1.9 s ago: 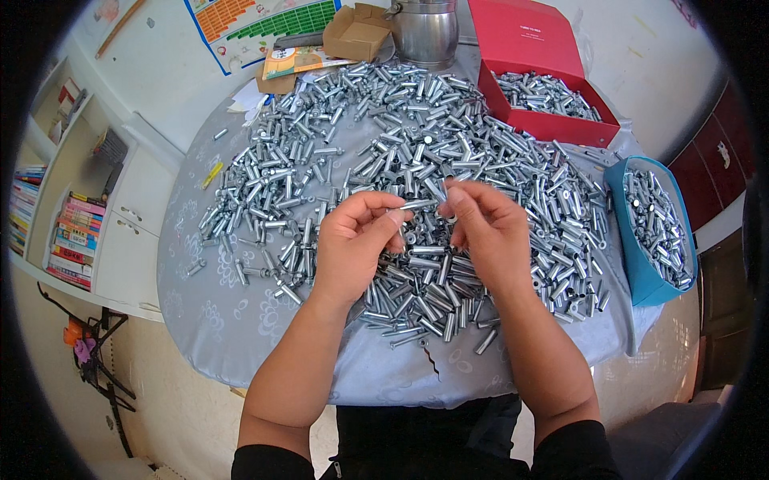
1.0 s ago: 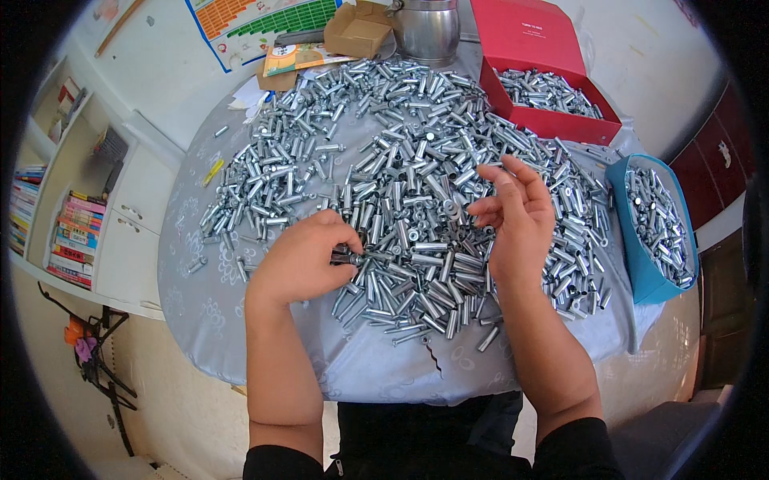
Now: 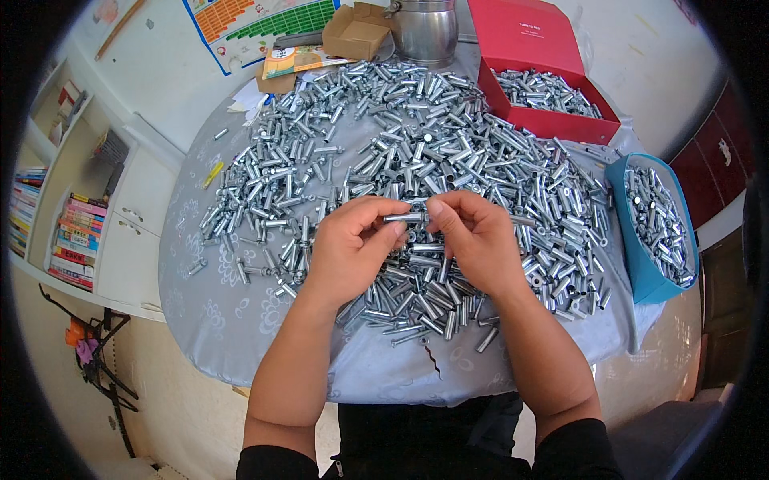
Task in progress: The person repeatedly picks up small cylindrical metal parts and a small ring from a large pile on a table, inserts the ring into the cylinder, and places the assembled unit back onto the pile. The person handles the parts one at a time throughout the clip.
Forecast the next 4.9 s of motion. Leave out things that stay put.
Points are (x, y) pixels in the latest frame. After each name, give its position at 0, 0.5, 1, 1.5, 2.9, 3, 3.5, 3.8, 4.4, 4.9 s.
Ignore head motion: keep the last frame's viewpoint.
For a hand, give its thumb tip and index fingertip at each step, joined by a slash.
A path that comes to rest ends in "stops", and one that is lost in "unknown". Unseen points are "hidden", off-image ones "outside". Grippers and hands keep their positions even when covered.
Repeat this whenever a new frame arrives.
left hand: (398, 229)/(402, 210) (397, 216)/(402, 198) (395, 212)/(401, 198) (396, 214)/(402, 200) (391, 207)/(397, 198) (390, 206)/(396, 198) (387, 203)/(393, 199) (377, 197)/(386, 195) (397, 210)/(400, 206) (381, 198)/(391, 202)
right hand: (434, 205)/(431, 212) (438, 207)/(432, 197) (439, 202)/(431, 202) (436, 207)/(431, 198) (435, 208)/(431, 195) (432, 215)/(428, 203) (428, 217)/(426, 201) (434, 211)/(434, 198) (432, 214)/(429, 203) (429, 218)/(427, 212)

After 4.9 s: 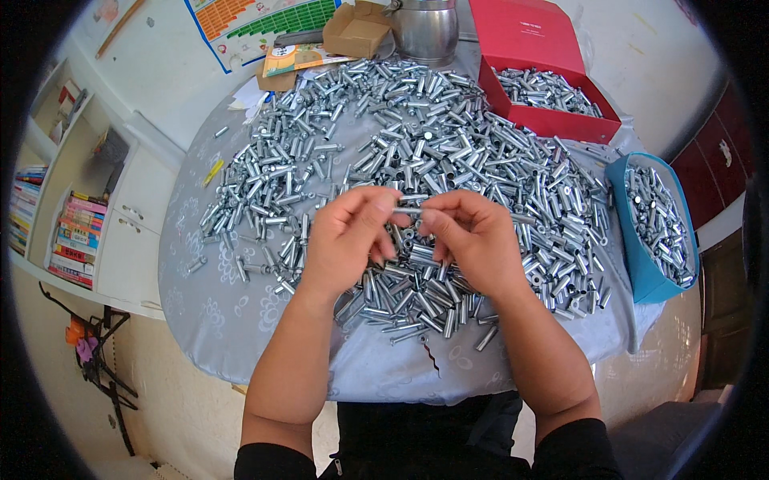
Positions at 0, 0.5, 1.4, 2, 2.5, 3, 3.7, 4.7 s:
silver metal sleeve bolt: hidden hidden (385, 223) (410, 215) (412, 207) (408, 209) (412, 203) (413, 199)
left hand: (381, 196)/(391, 199) (323, 224)/(320, 215) (385, 219)/(387, 212) (402, 218)/(409, 201) (401, 213)/(407, 202) (387, 204)/(400, 213) (392, 207)/(398, 203) (389, 206)/(395, 197)
right hand: (430, 216)/(427, 209) (514, 170)/(516, 160) (456, 190)/(449, 192) (433, 209)/(428, 212) (436, 206)/(431, 206) (429, 216)/(425, 205) (435, 209)/(430, 198) (437, 207)/(433, 196)

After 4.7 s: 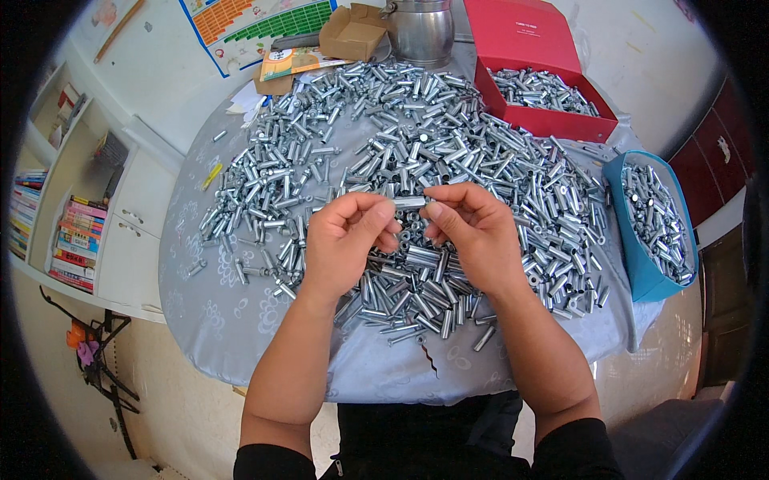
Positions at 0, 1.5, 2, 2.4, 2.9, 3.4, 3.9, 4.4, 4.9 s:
left hand: (384, 208)/(391, 199) (390, 208)/(397, 199) (381, 202)/(389, 211) (386, 205)/(392, 211) (394, 215)/(401, 205) (394, 214)/(401, 204) (377, 204)/(386, 196) (390, 214)/(394, 199) (337, 226)/(337, 218)
right hand: (432, 209)/(428, 197) (433, 209)/(429, 198) (437, 203)/(434, 195) (491, 169)/(494, 149) (446, 195)/(437, 193) (429, 212)/(424, 203) (487, 172)/(484, 162) (431, 209)/(425, 210) (483, 177)/(478, 170)

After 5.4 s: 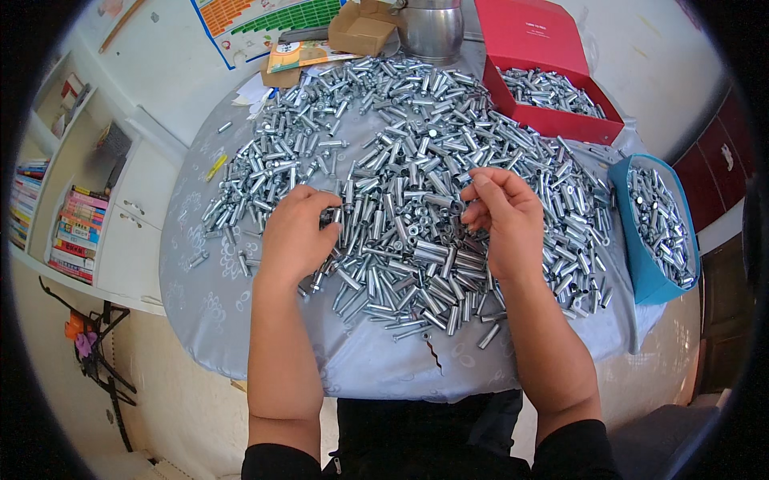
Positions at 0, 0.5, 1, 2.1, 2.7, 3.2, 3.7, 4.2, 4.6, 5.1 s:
silver metal sleeve bolt: hidden hidden (372, 199) (408, 209) (421, 207) (417, 205) (420, 203) (419, 201) (421, 206) (415, 206)
left hand: (335, 226)/(337, 203) (348, 225)/(360, 195) (366, 215)/(361, 199) (407, 208)/(411, 202) (401, 204)/(414, 201) (393, 197)/(406, 201) (400, 198)/(414, 198) (403, 200)/(414, 194) (397, 197)/(408, 200) (395, 202)/(404, 194)
right hand: (482, 176)/(473, 175) (473, 181)/(466, 181) (471, 183)/(462, 181) (435, 205)/(431, 227) (442, 198)/(440, 220) (435, 211)/(433, 202) (439, 205)/(434, 200) (444, 198)/(439, 198) (441, 203)/(435, 203) (434, 208)/(429, 204)

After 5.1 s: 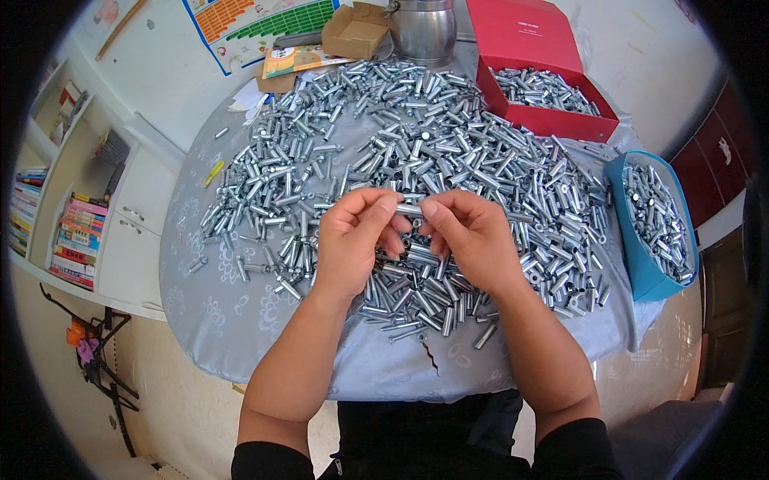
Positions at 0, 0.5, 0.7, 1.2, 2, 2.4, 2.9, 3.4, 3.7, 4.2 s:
right hand: (427, 210)/(422, 206) (430, 206)/(424, 201) (428, 211)/(423, 204) (424, 221)/(420, 209) (427, 212)/(423, 198) (428, 216)/(423, 204) (427, 215)/(424, 199) (438, 210)/(436, 186) (427, 220)/(425, 201) (431, 211)/(429, 199)

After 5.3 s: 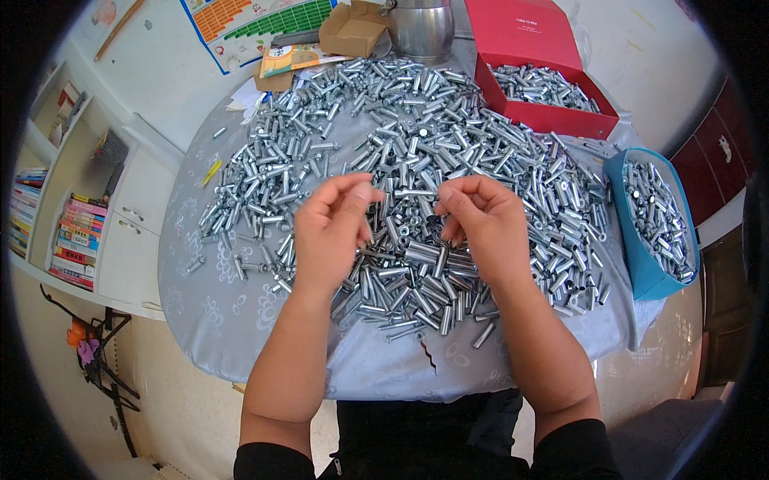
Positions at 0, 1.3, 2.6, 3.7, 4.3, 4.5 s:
left hand: (366, 190)/(373, 185) (336, 224)/(332, 205) (396, 218)/(400, 207) (390, 202)/(398, 210) stops
right hand: (444, 193)/(440, 196) (472, 178)/(465, 175) (434, 198)/(430, 210) (430, 204)/(423, 197) stops

